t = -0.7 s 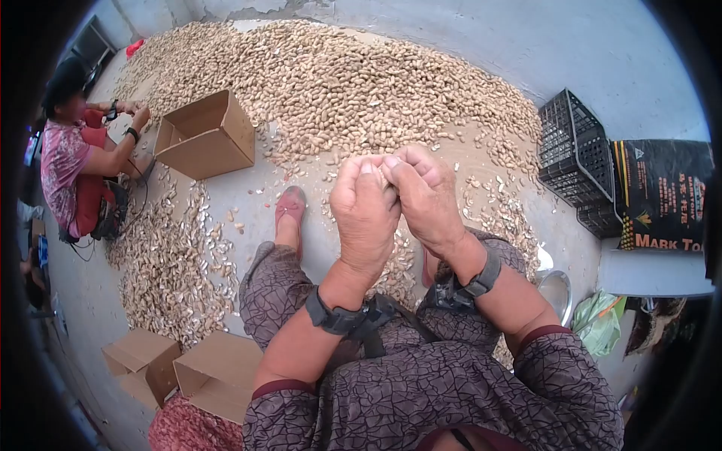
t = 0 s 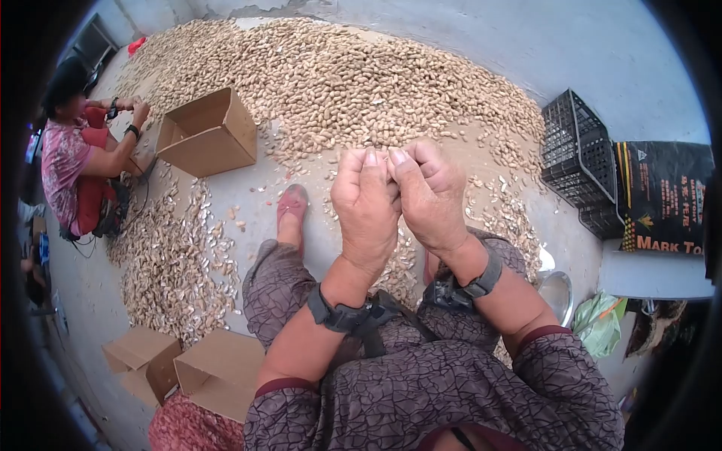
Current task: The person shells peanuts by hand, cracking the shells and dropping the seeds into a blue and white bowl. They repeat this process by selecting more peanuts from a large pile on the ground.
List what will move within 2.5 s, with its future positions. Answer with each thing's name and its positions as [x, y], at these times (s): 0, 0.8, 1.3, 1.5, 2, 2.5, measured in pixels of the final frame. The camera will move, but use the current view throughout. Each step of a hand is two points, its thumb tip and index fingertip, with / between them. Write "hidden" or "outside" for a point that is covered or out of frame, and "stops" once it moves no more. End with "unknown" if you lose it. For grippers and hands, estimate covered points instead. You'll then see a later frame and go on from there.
peanut pod: [386, 165] [396, 171] [397, 164] [400, 163] [399, 169] [421, 179]
left hand: [374, 155]/[385, 162] [382, 147]/[393, 176] [385, 147]/[402, 177] [392, 159]/[413, 180] [402, 181]/[425, 179] [403, 180]/[415, 187]
right hand: [395, 157]/[399, 179] [412, 152]/[406, 166] [406, 167]/[398, 164] [412, 163]/[404, 158] [412, 174]/[405, 174] [434, 151]/[427, 168]

